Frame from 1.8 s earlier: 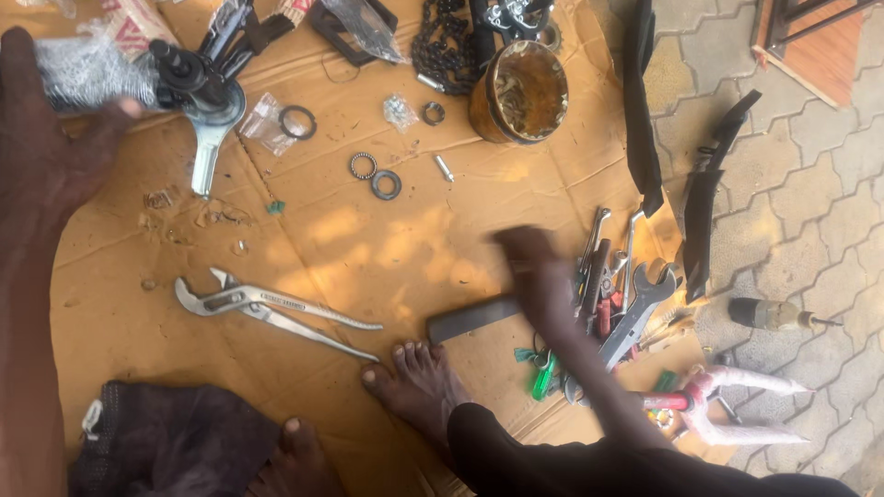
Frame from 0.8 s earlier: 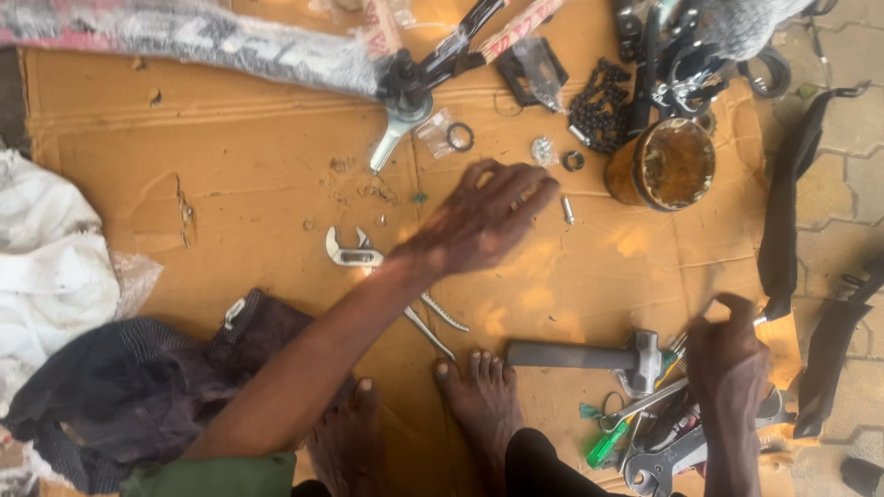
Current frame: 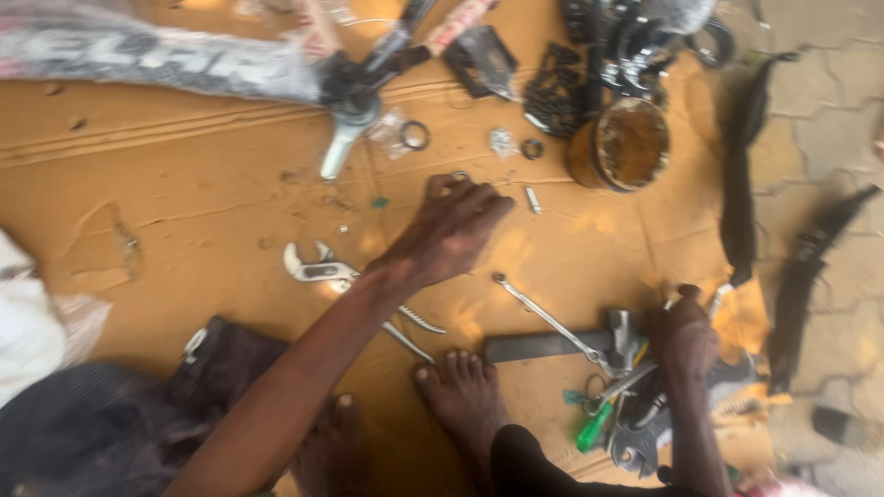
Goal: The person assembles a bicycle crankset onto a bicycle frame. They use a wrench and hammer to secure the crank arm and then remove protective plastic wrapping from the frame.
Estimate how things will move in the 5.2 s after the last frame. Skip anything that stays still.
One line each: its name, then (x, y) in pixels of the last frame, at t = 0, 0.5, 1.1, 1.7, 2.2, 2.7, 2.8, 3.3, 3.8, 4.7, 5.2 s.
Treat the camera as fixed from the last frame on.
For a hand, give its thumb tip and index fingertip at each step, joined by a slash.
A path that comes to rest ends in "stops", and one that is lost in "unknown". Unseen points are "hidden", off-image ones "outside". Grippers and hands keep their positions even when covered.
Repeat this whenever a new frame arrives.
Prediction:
steel hammer with black handle: (566, 344) (566, 344) (591, 353) (616, 362) (598, 371) (594, 374) (591, 374) (594, 373) (599, 323) (599, 75) (596, 59)
dark green-handled screwdriver: hidden (461, 185) outside (459, 34) (507, 43) (488, 19) (480, 16) (480, 19) (474, 10) (478, 36) (476, 38)
left hand: (486, 217)/(512, 201) (502, 202)/(505, 182) (307, 11)/outside (491, 45)/(463, 30) (520, 41)/(500, 42) (524, 7)/(486, 23) (518, 6)/(483, 21) outside/(477, 18) outside/(476, 15) (489, 7)/(474, 32) (484, 4)/(477, 33)
right hand: (651, 307)/(673, 293) (593, 254)/(586, 243) (544, 351)/(543, 345) (442, 372)/(441, 357) (441, 377)/(440, 364) (446, 375)/(453, 366) (447, 379)/(450, 366) (447, 382)/(453, 364) (579, 336)/(586, 314) (606, 9)/(615, 19) outside

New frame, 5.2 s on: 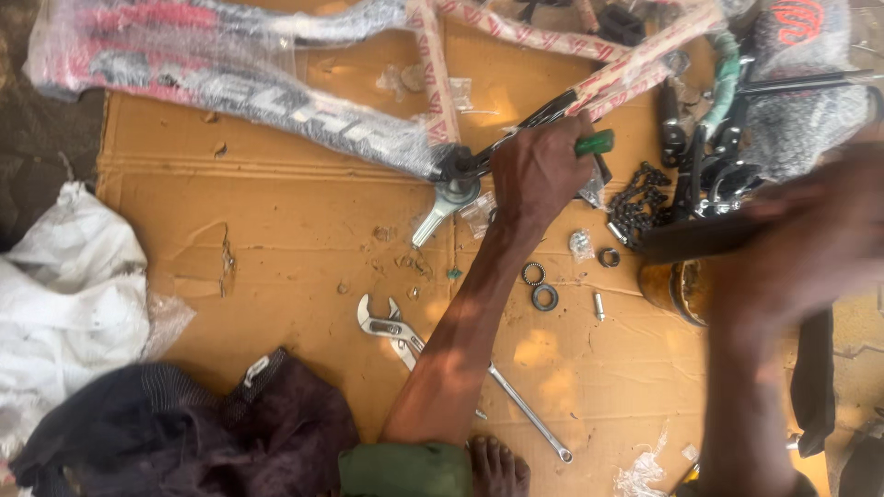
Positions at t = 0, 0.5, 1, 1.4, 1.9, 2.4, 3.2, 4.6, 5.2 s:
steel hammer with black handle: (725, 232) (721, 232) (728, 239) (759, 216) (700, 228) (748, 188) (813, 241) (591, 306) (474, 354)
dark green-handled screwdriver: (577, 148) (577, 153) (573, 158) (550, 176) (580, 144) (573, 153) (568, 149) (516, 166) (349, 223)
left hand: (594, 123)/(579, 143) (593, 147)/(582, 145) (592, 135)/(579, 152) (562, 167)/(563, 162) (587, 145)/(578, 141) (592, 143)/(571, 150) (581, 144)/(568, 150) (530, 167)/(527, 160) (397, 194)/(389, 205)
right hand: (760, 165)/(776, 159) (749, 182)/(773, 171) (746, 199)/(774, 181) (691, 202)/(715, 210) (644, 216)/(664, 223) (706, 210)/(720, 199) (767, 217)/(774, 222) (560, 306)/(558, 297) (488, 245)/(501, 211)

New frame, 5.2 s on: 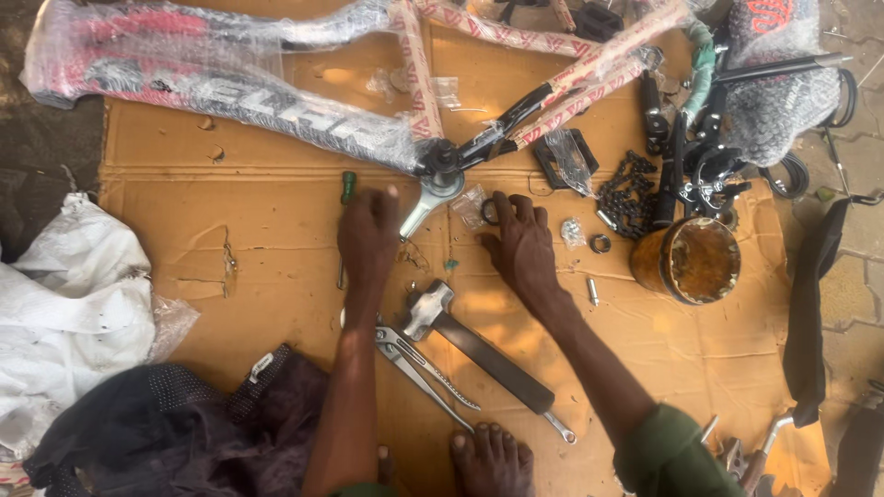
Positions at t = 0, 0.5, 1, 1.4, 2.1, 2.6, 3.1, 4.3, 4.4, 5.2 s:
black lock ring: (492, 210) (454, 155) (447, 155) stops
left hand: (391, 193)/(384, 204) (398, 201)/(395, 217) stops
right hand: (482, 239)/(493, 205) (464, 181)/(473, 133) (446, 185)/(457, 123) (426, 187)/(460, 151) (441, 187)/(448, 143) (437, 188)/(460, 133) (445, 182)/(459, 144) stops

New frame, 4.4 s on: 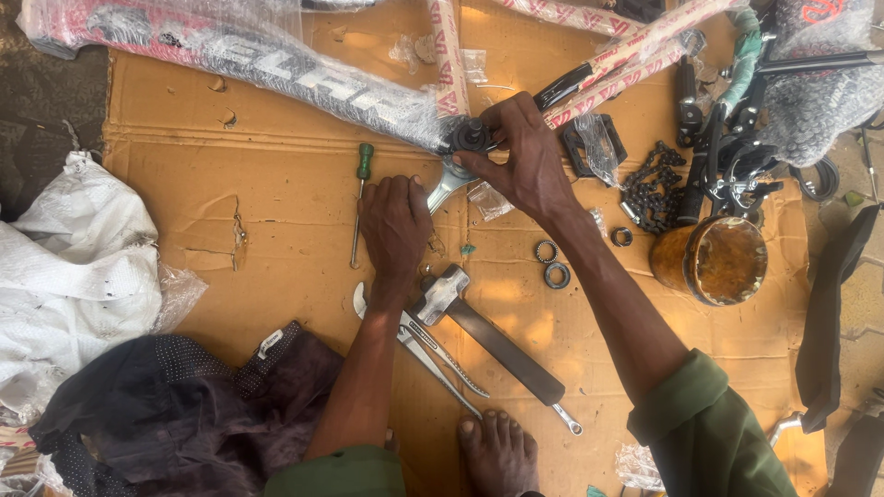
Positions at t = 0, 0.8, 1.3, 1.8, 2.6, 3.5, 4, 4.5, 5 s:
silver groove-joint pliers: (417, 338) (417, 338) (417, 338) (417, 338) (417, 338) (446, 360) (508, 215) (488, 210) (507, 194)
left hand: (414, 179)/(410, 200) (414, 180)/(410, 199) (414, 179)/(411, 199) (413, 180)/(410, 197) (413, 178)/(409, 193) (485, 151)/(466, 108) (506, 215)/(508, 235) (486, 192)/(505, 196) (484, 166)/(504, 181)
right hand: (462, 158)/(484, 125) (463, 160)/(479, 121) (445, 152)/(491, 130) (519, 168)/(502, 147) (456, 335)/(446, 322) (441, 388)/(435, 354) (508, 268)/(495, 252) (486, 278)/(480, 285) (546, 225)/(501, 223)

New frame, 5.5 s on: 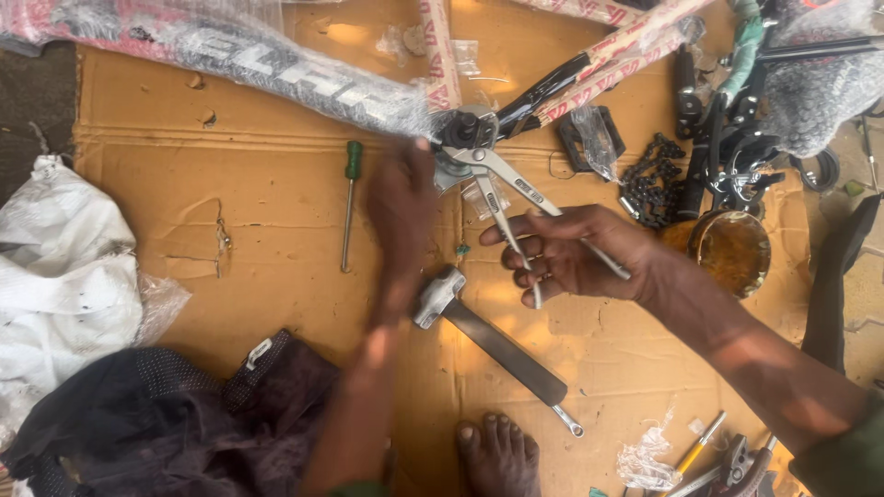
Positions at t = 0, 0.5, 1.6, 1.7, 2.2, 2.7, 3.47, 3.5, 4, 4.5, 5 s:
silver groove-joint pliers: (500, 186) (442, 198) (483, 191) (480, 196) (503, 187) (499, 179) (495, 183) (495, 183) (484, 189) (476, 193) (468, 213)
left hand: (434, 148)/(428, 146) (366, 139)/(373, 80) (362, 137)/(370, 84) (362, 136)/(369, 85) (360, 133)/(370, 89) (361, 132)/(369, 88) (370, 147)/(374, 87) (370, 148)/(374, 89) (370, 153)/(371, 91) (366, 146)/(373, 89) (364, 141)/(367, 72)
right hand: (529, 215)/(488, 239) (418, 225)/(393, 225) (489, 222)/(474, 256) (487, 238)/(461, 258) (530, 210)/(499, 223) (523, 200)/(485, 216) (507, 221)/(503, 256) (505, 222)/(502, 257) (489, 227)/(480, 260) (474, 226)/(456, 254) (461, 269)/(443, 260)

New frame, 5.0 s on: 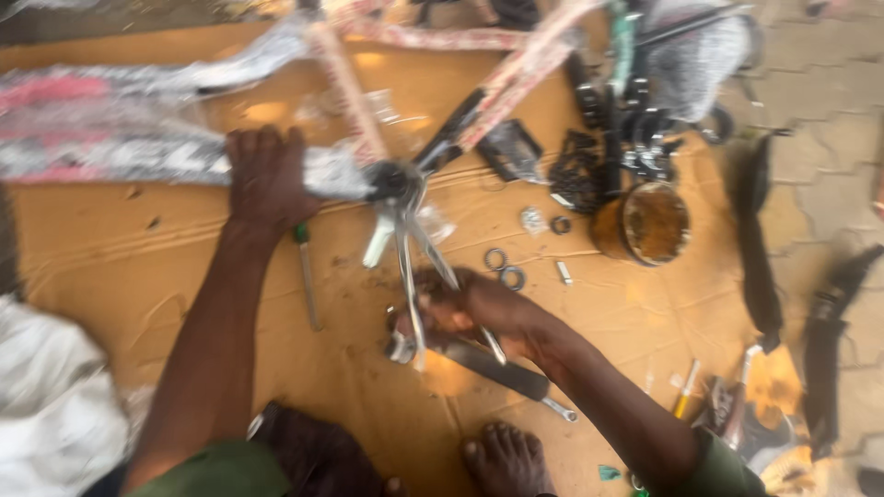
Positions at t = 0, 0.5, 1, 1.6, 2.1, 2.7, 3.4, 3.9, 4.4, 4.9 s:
silver groove-joint pliers: (417, 246) (329, 321) stops
black crank arm: hidden hidden hidden (543, 98) (589, 116) (449, 229) (459, 214) (433, 206) (413, 219) (407, 221)
left hand: (309, 200)/(296, 137) (305, 211)/(281, 141) (306, 218)/(280, 151) (311, 212)/(285, 147) (317, 191)/(307, 136) (357, 187)/(382, 180) (342, 171)/(370, 178) (355, 149)/(381, 159) (373, 149)/(390, 171) (349, 162)/(369, 176)
right hand: (425, 297)/(408, 293) (469, 281)/(456, 263) (502, 110)/(515, 98) (510, 95)/(527, 96) (583, 119)/(589, 112) (409, 185)/(405, 156) (428, 175)/(427, 155) (421, 192)/(414, 165) (399, 205)/(395, 190) (450, 227)/(433, 244)

